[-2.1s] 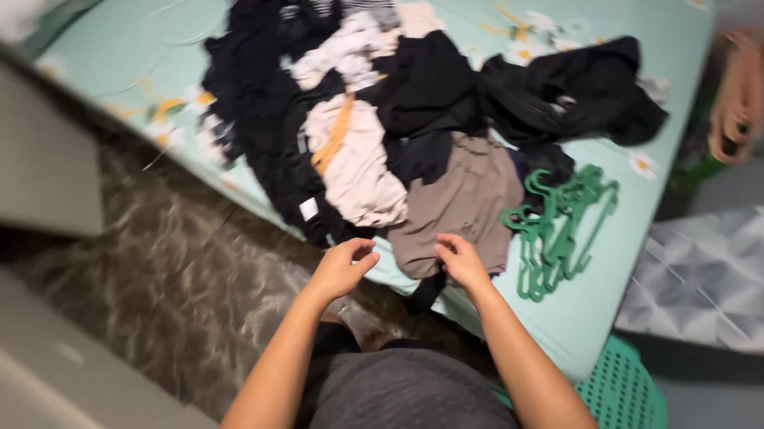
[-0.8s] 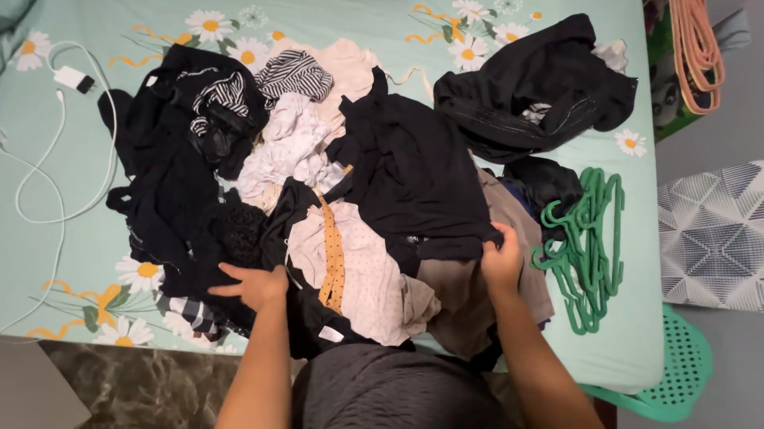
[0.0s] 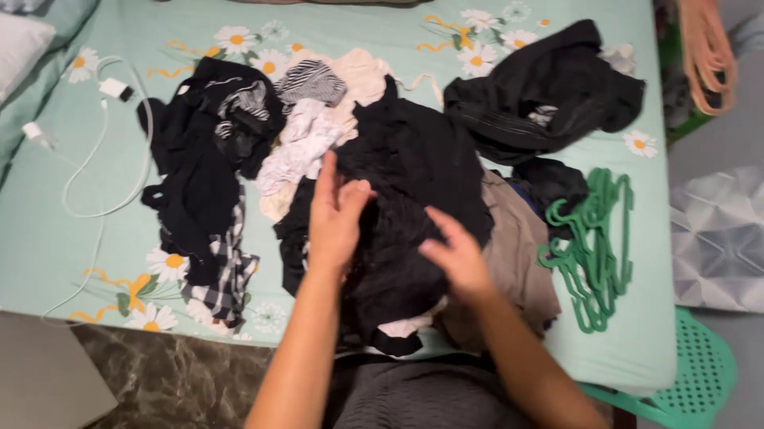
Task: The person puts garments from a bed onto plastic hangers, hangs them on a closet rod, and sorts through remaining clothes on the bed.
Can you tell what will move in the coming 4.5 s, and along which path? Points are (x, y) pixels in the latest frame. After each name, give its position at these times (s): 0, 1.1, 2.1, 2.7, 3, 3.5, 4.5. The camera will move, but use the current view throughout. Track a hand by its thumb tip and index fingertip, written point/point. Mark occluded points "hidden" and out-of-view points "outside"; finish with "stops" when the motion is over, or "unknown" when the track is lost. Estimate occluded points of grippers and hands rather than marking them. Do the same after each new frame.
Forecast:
black crochet tank top: (380, 244) (452, 217) (439, 221) (457, 237) (458, 238) (431, 224) (452, 225)
left hand: (363, 188)/(335, 157) (530, 258)/(510, 234) (539, 289)/(484, 201) (461, 223)/(455, 210) (479, 221)/(484, 208) (539, 230)/(535, 190) (465, 249)/(458, 239)
right hand: (425, 249)/(427, 216) (650, 187)/(581, 155) (550, 209)/(531, 205) (559, 224)/(550, 211) (526, 262)/(523, 220) (522, 254)/(523, 226) (623, 199)/(600, 182)

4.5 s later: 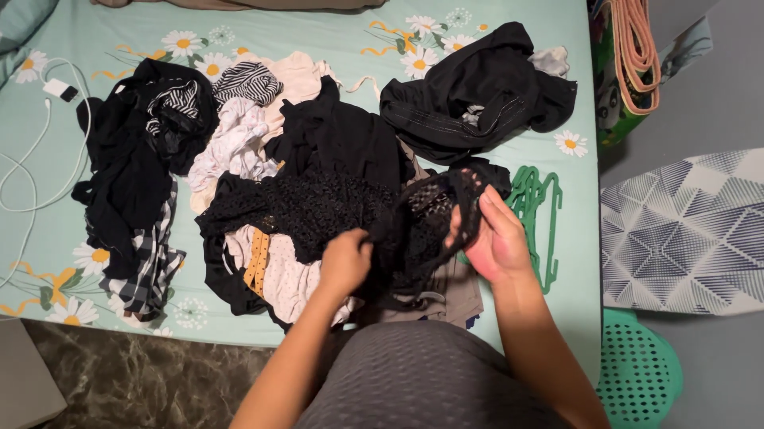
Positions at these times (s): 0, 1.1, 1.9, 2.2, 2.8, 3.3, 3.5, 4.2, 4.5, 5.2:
black crochet tank top: (364, 220) (366, 226) (379, 241) (371, 240) (365, 249) (365, 249) (366, 245) (367, 234) (404, 257) (420, 256)
green plastic hanger: hidden hidden hidden hidden hidden hidden hidden hidden (517, 230) (536, 213)
left hand: (369, 243)/(367, 234) (376, 249)/(353, 202) (365, 221)/(370, 211) (371, 209)/(368, 190) (298, 226)/(284, 208) (272, 231)/(250, 226) (305, 247)/(255, 238) (224, 200)/(223, 195) (321, 212)/(314, 206) (375, 242)/(377, 189)
right hand: (485, 195)/(468, 179) (436, 241)/(428, 226) (437, 230)/(456, 188) (394, 255)/(387, 247) (466, 221)/(460, 213) (433, 232)/(440, 229) (413, 270)/(421, 254) (532, 242)/(529, 244) (522, 242)/(542, 231) (515, 241)/(524, 229)

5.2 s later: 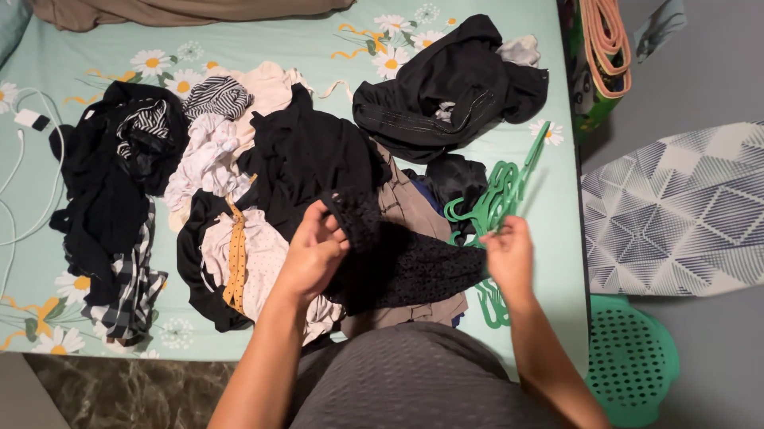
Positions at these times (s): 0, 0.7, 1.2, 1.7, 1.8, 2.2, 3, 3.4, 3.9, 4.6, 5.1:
black crochet tank top: (394, 260) (393, 268) (418, 279) (364, 331) (342, 356) outside outside outside outside outside outside
green plastic hanger: (507, 205) (444, 212) (459, 232) (395, 265) (376, 293) (286, 398) outside outside outside outside outside
left hand: (342, 250)/(341, 197) (355, 261)/(335, 217) (369, 275)/(371, 256) (349, 345)/(348, 319) (316, 368)/(311, 343) outside outside outside outside outside outside
right hand: (490, 235)/(498, 222) (431, 265)/(432, 231) (458, 295)/(464, 258) (393, 311)/(399, 287) (375, 327)/(375, 303) outside/(298, 402) outside outside outside outside outside

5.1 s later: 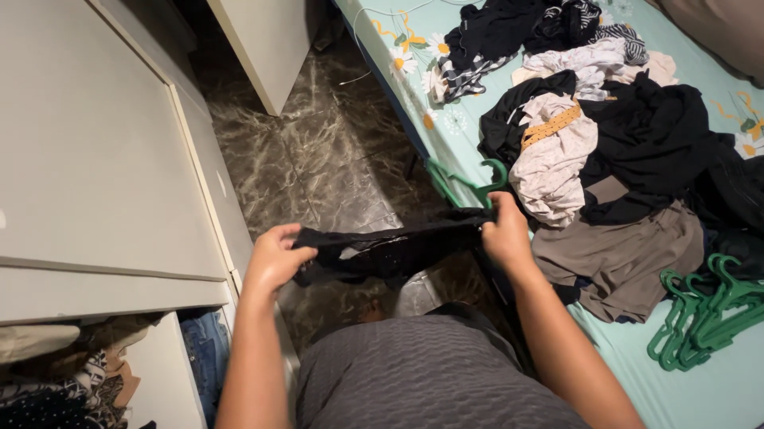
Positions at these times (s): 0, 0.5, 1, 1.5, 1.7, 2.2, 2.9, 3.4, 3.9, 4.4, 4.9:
black crochet tank top: (392, 250) (382, 243) (384, 254) (376, 258) (377, 258) (379, 261) (345, 258) (345, 266) (358, 261) (352, 260) (376, 252)
green plastic hanger: (472, 193) (506, 170) (484, 169) (413, 227) (414, 229) (435, 212) (427, 227) (414, 264) (368, 290) (357, 265) (370, 236)
left hand: (309, 247)/(302, 228) (267, 229)/(259, 215) (295, 228)/(288, 202) (268, 197)/(264, 197) (287, 203)/(281, 207) (280, 218)/(280, 201) (326, 212)/(319, 206) (356, 222)/(363, 211) (361, 226)/(371, 212) (350, 231)/(347, 200) (351, 250)/(350, 248)
right hand: (487, 219)/(488, 195) (501, 209)/(511, 185) (485, 230)/(492, 189) (464, 270)/(443, 232) (461, 269)/(440, 234) (465, 251)/(454, 216) (458, 235)/(452, 227) (419, 233)/(406, 226) (398, 246)/(377, 246) (392, 232)/(374, 232) (420, 212)/(401, 204)

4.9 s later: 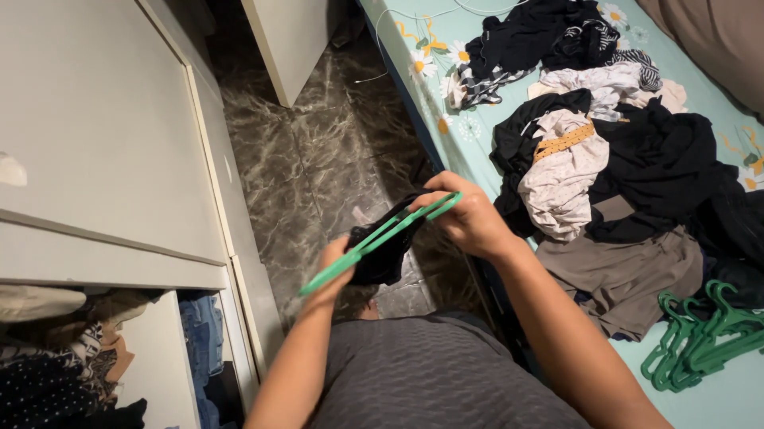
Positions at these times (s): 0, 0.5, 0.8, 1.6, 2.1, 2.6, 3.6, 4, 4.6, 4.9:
black crochet tank top: (382, 253) (387, 250) (389, 258) (394, 249) (378, 259) (381, 254) (385, 253) (382, 260) (394, 266) (383, 264)
green plastic hanger: (382, 236) (427, 200) (430, 198) (450, 185) (426, 211) (382, 216) (384, 212) (386, 215) (380, 233) (366, 225)
left hand: (354, 249)/(352, 247) (346, 255)/(353, 242) (354, 268)/(360, 263) (320, 262)/(312, 256) (315, 212)/(304, 214) (353, 213)/(343, 211) (356, 220)/(351, 211) (351, 225)/(327, 210) (389, 234)/(380, 229) (365, 222)/(358, 217)
right hand: (433, 216)/(416, 206) (468, 195)/(463, 184) (473, 195)/(470, 185) (488, 195)/(490, 190) (469, 218)/(468, 207) (413, 228)/(413, 216) (421, 222)/(419, 210) (422, 225)/(418, 214) (430, 225)/(426, 207) (456, 212)/(453, 194)

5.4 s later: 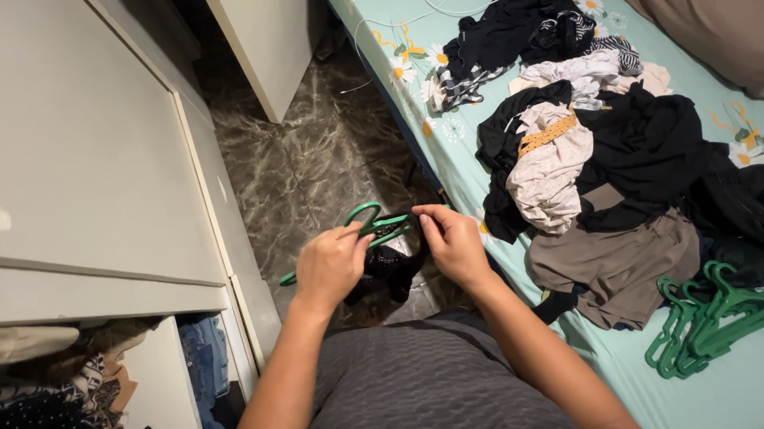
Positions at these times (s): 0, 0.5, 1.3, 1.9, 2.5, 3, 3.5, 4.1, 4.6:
black crochet tank top: (388, 269) (385, 272) (381, 268) (377, 239) (352, 264) (240, 362) outside outside outside
green plastic hanger: (364, 238) (365, 239) (363, 224) (346, 172) (281, 186) (24, 278) hidden hidden hidden
left hand: (369, 234)/(360, 229) (373, 237)/(365, 230) (362, 226)/(356, 222) (325, 191)/(311, 177) (245, 220)/(216, 236) outside unknown
right hand: (422, 220)/(417, 211) (417, 224)/(416, 211) (438, 211)/(445, 186) (411, 157)/(413, 141) (381, 139)/(349, 122) (192, 165)/(157, 169) unknown

